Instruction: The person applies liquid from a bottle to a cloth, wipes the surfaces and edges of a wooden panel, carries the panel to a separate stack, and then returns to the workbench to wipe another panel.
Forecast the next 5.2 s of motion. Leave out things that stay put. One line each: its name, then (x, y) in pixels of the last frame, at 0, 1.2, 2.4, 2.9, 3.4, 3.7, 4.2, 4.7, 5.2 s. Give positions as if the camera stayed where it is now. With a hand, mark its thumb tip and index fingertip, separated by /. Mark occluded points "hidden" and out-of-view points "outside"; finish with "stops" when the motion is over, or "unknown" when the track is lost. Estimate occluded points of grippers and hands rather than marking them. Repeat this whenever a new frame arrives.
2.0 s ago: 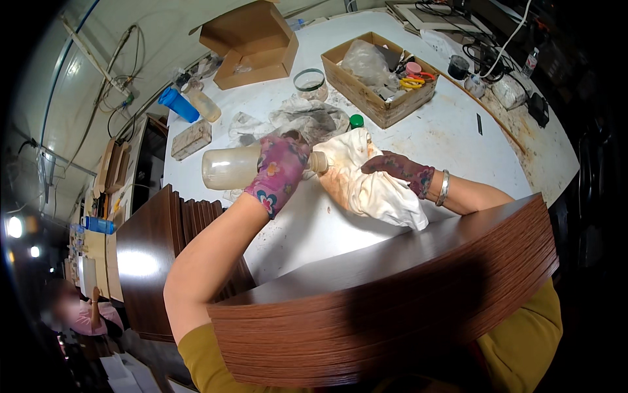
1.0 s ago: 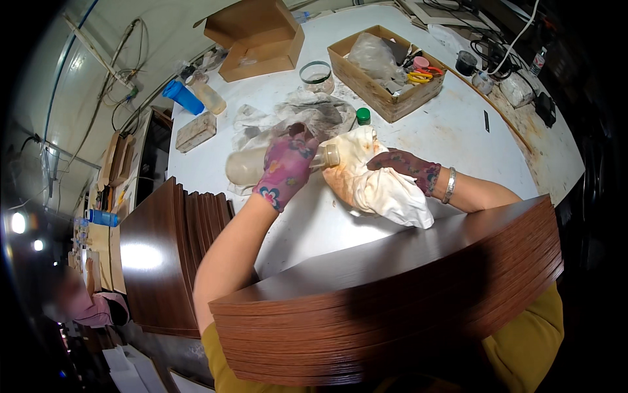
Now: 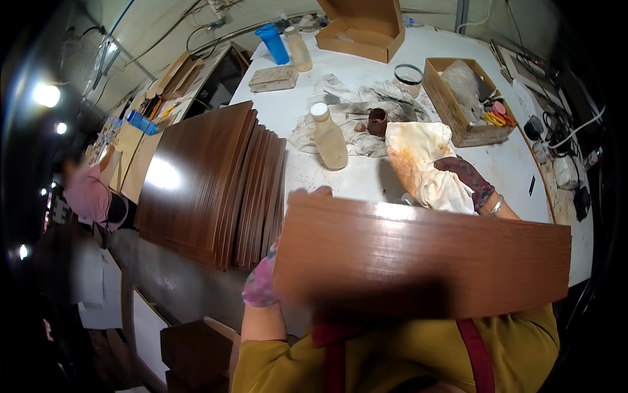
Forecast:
white cloth with orange stains: (424, 167) (324, 190) (419, 204) (289, 243) (342, 272) (289, 207) (359, 204) (398, 194) (423, 199)
bundle of brown wooden panels: (422, 260) (437, 242) (420, 231) (443, 271) (420, 260) (427, 243) (462, 224) (434, 222) (444, 220)
left hand: (307, 248)/(292, 199) (369, 256)/(345, 163) (365, 241)/(346, 163) (360, 275)/(344, 205) (355, 277)/(331, 191) (359, 249)/(359, 193) (358, 236)/(355, 179) (358, 234)/(328, 157) (354, 250)/(333, 164)
right hand: (444, 166)/(435, 164) (364, 223)/(344, 188) (423, 257)/(427, 230) (335, 325)/(320, 303) (381, 334)/(361, 318) (318, 287)/(308, 266) (299, 264)/(298, 242) (394, 251)/(403, 230) (333, 223)/(349, 197)

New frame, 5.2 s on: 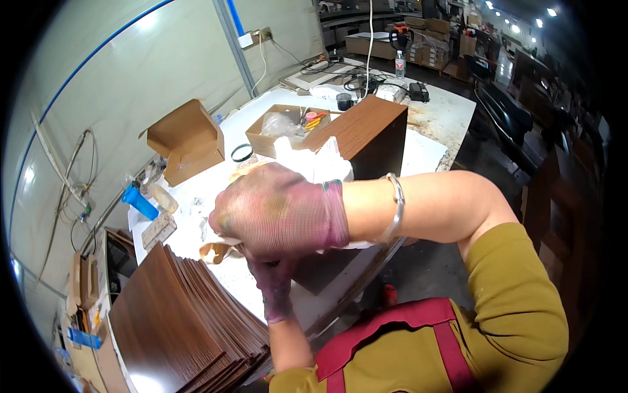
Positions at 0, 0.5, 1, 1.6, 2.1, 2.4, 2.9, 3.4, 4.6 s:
white cloth with orange stains: (289, 165) (291, 161) (349, 114) (421, 109) (279, 194) (261, 194) (283, 187) (328, 136) (422, 129)
bundle of brown wooden panels: (334, 192) (328, 189) (315, 200) (322, 191) (332, 206) (337, 211) (334, 218) (320, 203) (318, 188)
left hand: (300, 246)/(242, 221) (286, 240)/(237, 218) (281, 243)/(234, 229) (292, 243)/(236, 226) (310, 251)/(253, 229) (321, 255)/(260, 228) (326, 262)/(254, 231) (298, 236)/(245, 215) (252, 258)/(232, 243)
right hand: (265, 222)/(260, 203) (256, 219)/(253, 202) (319, 149)/(319, 141) (394, 91)/(386, 78) (255, 221)/(255, 208) (256, 226)/(250, 214) (297, 193)/(276, 183) (303, 148)/(296, 141) (393, 109)/(390, 103)

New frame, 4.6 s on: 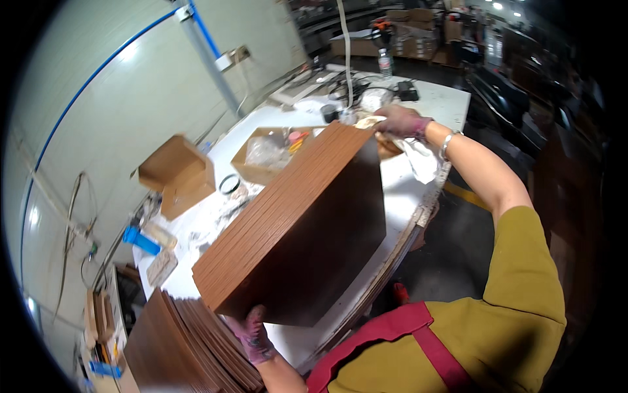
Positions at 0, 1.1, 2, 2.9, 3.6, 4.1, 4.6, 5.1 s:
white cloth with orange stains: (407, 145) hidden hidden (380, 166) (384, 142) (338, 136) (327, 196) (308, 194)
bundle of brown wooden panels: (299, 226) (356, 164) (289, 257) (299, 279) (307, 284) (308, 256) (297, 272) (292, 268)
left hand: (239, 304)/(221, 289) (333, 247)/(308, 239) (267, 326)/(240, 307) (245, 302)/(224, 290) (238, 316)/(225, 310) (251, 323)/(233, 311) (262, 310)/(226, 289) (259, 303)/(231, 278)
right hand: (373, 128)/(370, 120) (421, 78)/(404, 72) (335, 235)/(283, 199) (372, 150)/(375, 127) (390, 133)/(383, 132) (392, 131)/(360, 115) (321, 194)/(304, 173) (298, 189)/(292, 172)

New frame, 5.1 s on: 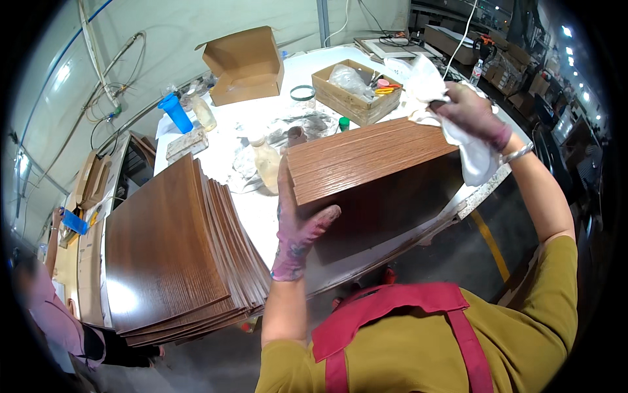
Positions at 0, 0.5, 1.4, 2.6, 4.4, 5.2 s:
white cloth with orange stains: (446, 116) (452, 116) (408, 136) (436, 114) (437, 109) (353, 143)
bundle of brown wooden panels: (375, 182) (373, 175) (355, 179) (369, 169) (366, 166) (377, 183)
left hand: (330, 203)/(292, 170) (322, 191)/(295, 164) (261, 203)/(262, 188) (325, 188)/(281, 146) (327, 198)/(284, 151) (287, 213)/(275, 192)
right hand: (421, 112)/(417, 97) (425, 116)/(427, 104) (377, 125)/(373, 107) (420, 115)/(407, 99) (441, 123)/(429, 109) (348, 147)/(330, 140)

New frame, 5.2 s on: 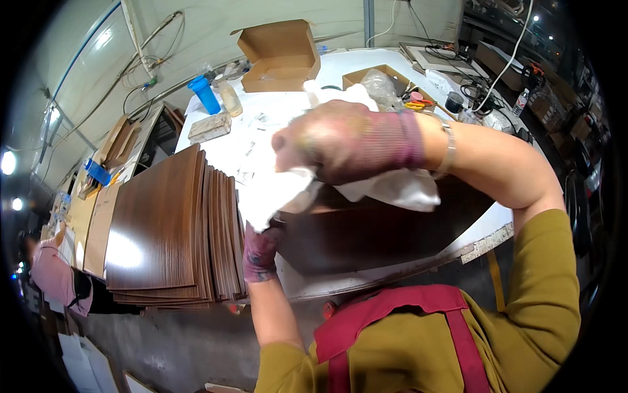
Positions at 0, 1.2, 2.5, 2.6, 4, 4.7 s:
white cloth with orange stains: (319, 182) (320, 179) (316, 190) (391, 178) (511, 213) (464, 142)
bundle of brown wooden panels: (373, 211) (366, 213) (362, 220) (361, 218) (389, 196) (381, 187)
left hand: (271, 222)/(266, 198) (264, 221)/(261, 198) (266, 229)/(258, 201) (270, 229)/(260, 206) (273, 218)/(263, 199) (305, 260)/(286, 239)
right hand: (324, 178)/(307, 167) (324, 172)/(302, 159) (307, 189)/(302, 165) (392, 180)/(376, 161) (514, 188)/(513, 185) (466, 117)/(458, 121)

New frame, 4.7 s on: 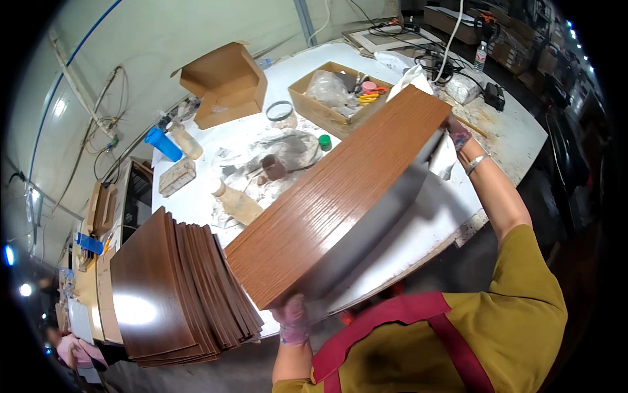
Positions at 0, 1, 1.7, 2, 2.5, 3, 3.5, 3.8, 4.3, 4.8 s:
white cloth with orange stains: (432, 123) (300, 222) (293, 216) (414, 146) (348, 252) (348, 253) (338, 240) (473, 131) (428, 190) (387, 212)
bundle of brown wooden panels: (348, 201) (326, 233) (326, 215) (327, 225) (357, 222) (358, 211) (362, 196) (361, 209) (343, 219) (341, 226)
left hand: (290, 294)/(267, 277) (322, 272)/(250, 236) (318, 269)/(247, 233) (324, 276)/(245, 243) (330, 290)/(250, 258) (327, 285)/(256, 254) (319, 280)/(257, 252) (325, 282)/(244, 247) (325, 282)/(243, 247) (322, 285)/(252, 252)
right hand: (428, 96)/(420, 103) (310, 228)/(286, 192) (299, 234)/(293, 204) (395, 178)/(391, 152) (362, 290)/(349, 246) (387, 293)/(338, 263) (310, 303)/(297, 290) (458, 128)/(452, 99) (406, 204)/(394, 166) (376, 253)/(365, 226)

